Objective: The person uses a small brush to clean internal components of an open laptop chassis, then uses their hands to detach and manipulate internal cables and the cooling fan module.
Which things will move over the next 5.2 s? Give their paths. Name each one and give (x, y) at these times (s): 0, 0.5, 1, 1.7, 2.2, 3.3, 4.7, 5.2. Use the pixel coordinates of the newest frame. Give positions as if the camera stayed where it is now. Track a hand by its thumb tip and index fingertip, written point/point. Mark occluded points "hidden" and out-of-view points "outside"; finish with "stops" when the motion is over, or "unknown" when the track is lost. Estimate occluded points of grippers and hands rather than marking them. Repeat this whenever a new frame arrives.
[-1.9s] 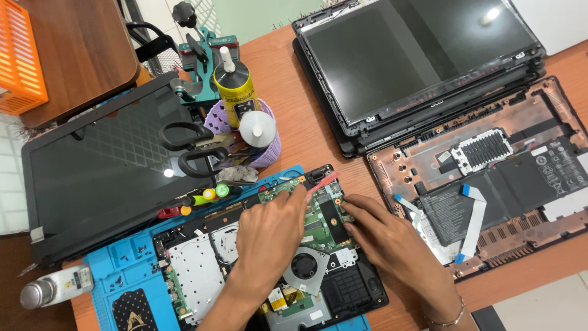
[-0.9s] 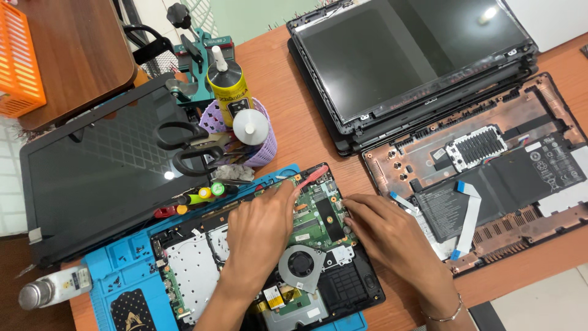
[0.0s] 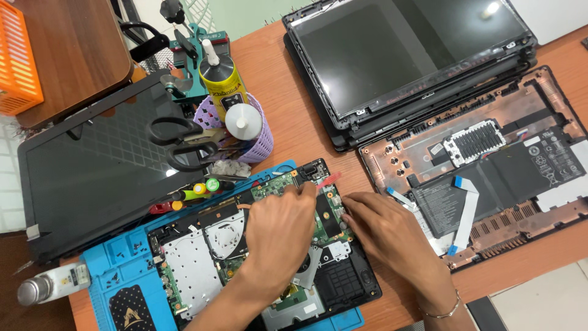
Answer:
pink toothbrush: (322, 184) (318, 186) (312, 193) (301, 198) (297, 202) (294, 210) (325, 196) (345, 198)
left hand: (302, 204)/(302, 196) (291, 203)/(295, 197) (300, 203)/(286, 211) (284, 211)/(276, 209) (282, 213)/(274, 215) (272, 224)/(267, 226) (293, 215)/(298, 209) (317, 209)/(313, 215)
right hand: (347, 220)/(347, 200) (348, 221)/(349, 203) (347, 221)/(348, 203) (347, 221)/(348, 203) (347, 220)/(347, 203) (347, 219)/(347, 202) (350, 222)/(354, 217) (349, 224)/(357, 224)

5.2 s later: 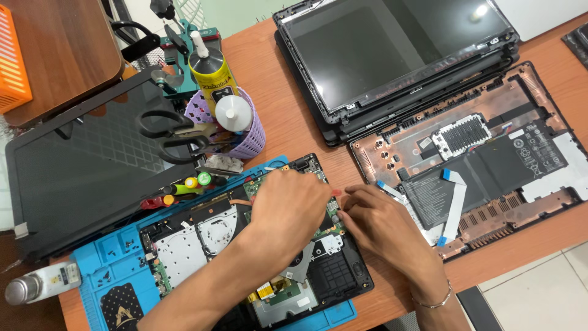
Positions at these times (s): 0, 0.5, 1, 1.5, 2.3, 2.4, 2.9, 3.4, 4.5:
pink toothbrush: (335, 192) (333, 192) (330, 191) (310, 187) (316, 191) (312, 190) (274, 212) (277, 214) (310, 230)
left hand: (308, 203)/(304, 209) (314, 202)/(313, 206) (308, 200)/(304, 206) (286, 202)/(286, 195) (286, 204)/(293, 194) (285, 204)/(291, 194) (260, 227)/(251, 221) (262, 229)/(255, 226) (276, 252)/(284, 239)
right hand: (339, 218)/(348, 218) (339, 218)/(348, 219) (340, 219)/(348, 219) (341, 219)/(347, 216) (342, 219)/(347, 217) (343, 219)/(347, 216) (342, 215)/(344, 207) (342, 213)/(340, 201) (339, 213)/(337, 199)

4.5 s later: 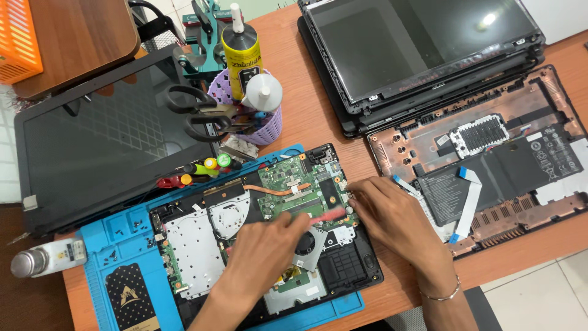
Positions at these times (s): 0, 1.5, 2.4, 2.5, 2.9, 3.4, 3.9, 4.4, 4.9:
pink toothbrush: (322, 218) (302, 215) (294, 207) (290, 207) (279, 211) (264, 228) (270, 223) (274, 225) (285, 217)
left hand: (286, 237)/(295, 225) (284, 227)/(279, 223) (281, 218)/(271, 221) (279, 218)/(265, 224) (265, 222)/(253, 227) (249, 237)/(236, 243) (256, 231)/(241, 238) (258, 231)/(246, 234) (272, 227)/(261, 228)

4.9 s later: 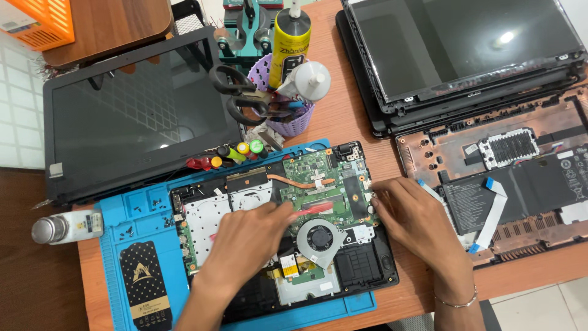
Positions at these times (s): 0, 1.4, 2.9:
pink toothbrush: (307, 211) (330, 221) (277, 228)
left hand: (293, 219)/(282, 218) (312, 228)/(299, 231) (262, 238)/(254, 241)
right hand: (376, 201)/(376, 188) (376, 201)/(375, 187) (319, 272)/(324, 218)

